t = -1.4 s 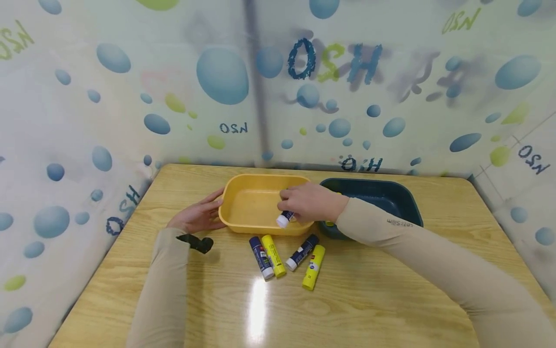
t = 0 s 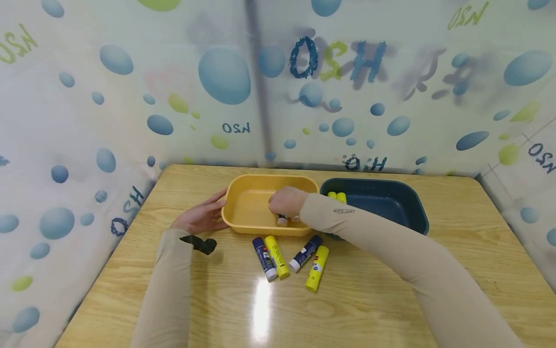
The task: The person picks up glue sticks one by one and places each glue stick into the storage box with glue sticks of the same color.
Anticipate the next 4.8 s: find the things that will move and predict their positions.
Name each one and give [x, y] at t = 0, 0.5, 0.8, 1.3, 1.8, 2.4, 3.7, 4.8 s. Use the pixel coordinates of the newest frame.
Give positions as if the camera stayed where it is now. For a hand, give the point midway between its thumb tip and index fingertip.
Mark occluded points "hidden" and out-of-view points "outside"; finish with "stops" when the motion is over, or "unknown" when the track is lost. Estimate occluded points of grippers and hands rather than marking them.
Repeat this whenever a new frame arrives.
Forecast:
yellow glue stick: [317, 268] [317, 268] [317, 268] [317, 268] [317, 268] [317, 268] [316, 279] [328, 277]
right hand: [278, 214] [278, 219] [274, 218] [268, 217] [268, 233] [287, 253] [307, 277] [322, 274]

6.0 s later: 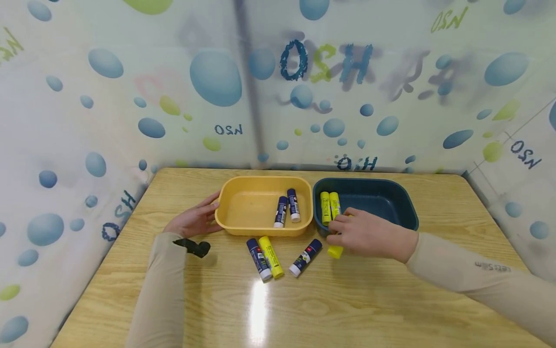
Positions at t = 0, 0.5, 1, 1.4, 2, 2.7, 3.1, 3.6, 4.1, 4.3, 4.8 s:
yellow glue stick: [336, 248] [345, 228] [350, 218] [354, 220] [351, 209] [345, 211] stops
right hand: [335, 246] [343, 225] [348, 216] [349, 219] [346, 215] [339, 219] [333, 216] [337, 212] [332, 221] [325, 228] [308, 255]

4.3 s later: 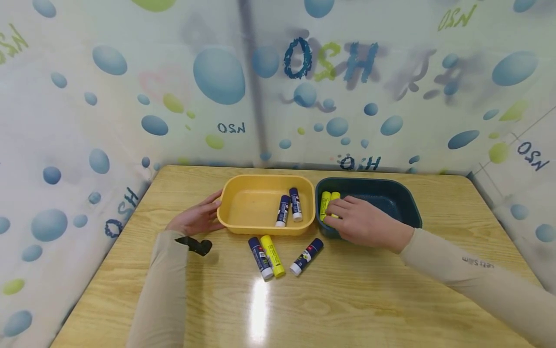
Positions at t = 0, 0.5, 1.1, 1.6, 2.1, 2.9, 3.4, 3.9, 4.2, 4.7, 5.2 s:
dark blue glue stick with white end: [307, 256] [307, 256] [301, 263] [301, 264] [297, 263] [293, 259] [295, 247] [295, 238] [295, 232] [295, 218] [289, 210]
right hand: [327, 228] [309, 255] [300, 262] [297, 262] [295, 260] [293, 254] [295, 245] [296, 235] [296, 229] [295, 214] [289, 208]

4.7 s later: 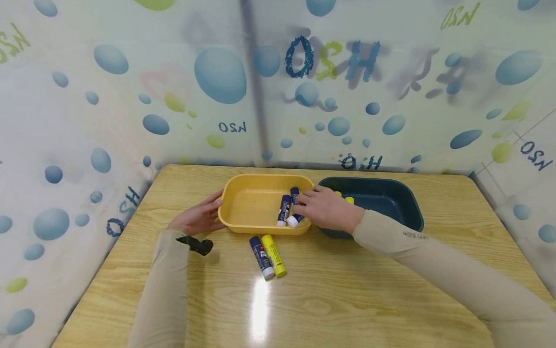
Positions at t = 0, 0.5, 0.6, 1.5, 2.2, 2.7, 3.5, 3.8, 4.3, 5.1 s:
dark blue glue stick with white end: [296, 217] [290, 210] [288, 210] [275, 217] [275, 217] [277, 217] [280, 209] stops
yellow glue stick: [274, 255] [274, 255] [274, 255] [274, 255] [274, 255] [274, 255] [274, 255] [274, 255] [278, 265] [280, 270]
right hand: [296, 214] [290, 208] [288, 208] [277, 213] [270, 213] [272, 210] [265, 231] [263, 253] [267, 262] [272, 265]

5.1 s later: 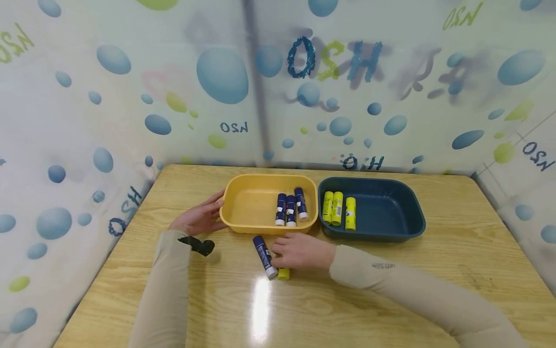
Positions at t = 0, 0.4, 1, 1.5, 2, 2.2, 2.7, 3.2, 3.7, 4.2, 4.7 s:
yellow glue stick: [282, 270] [287, 273] [301, 272] [325, 264] [350, 249] [356, 238] [366, 219] [372, 222] [365, 222] [365, 224] [375, 219]
right hand: [274, 265] [278, 268] [297, 268] [324, 261] [346, 245] [352, 233] [364, 216] [368, 217] [357, 223] [357, 222] [350, 210]

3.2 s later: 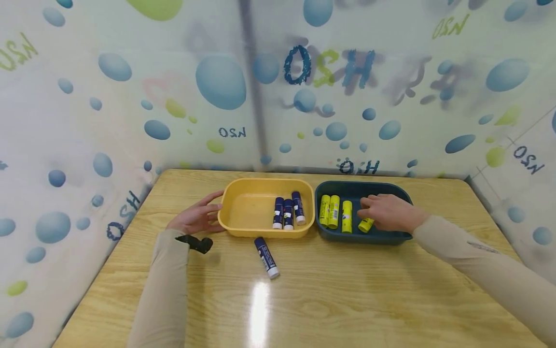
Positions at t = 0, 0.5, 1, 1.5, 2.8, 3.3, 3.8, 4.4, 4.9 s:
dark blue glue stick with white end: [267, 257] [267, 257] [267, 257] [267, 257] [267, 257] [263, 258] [263, 265] [263, 279] [264, 273]
right hand: [364, 220] [354, 225] [354, 225] [346, 213] [278, 262] [263, 261] [255, 265] [256, 275] [258, 270]

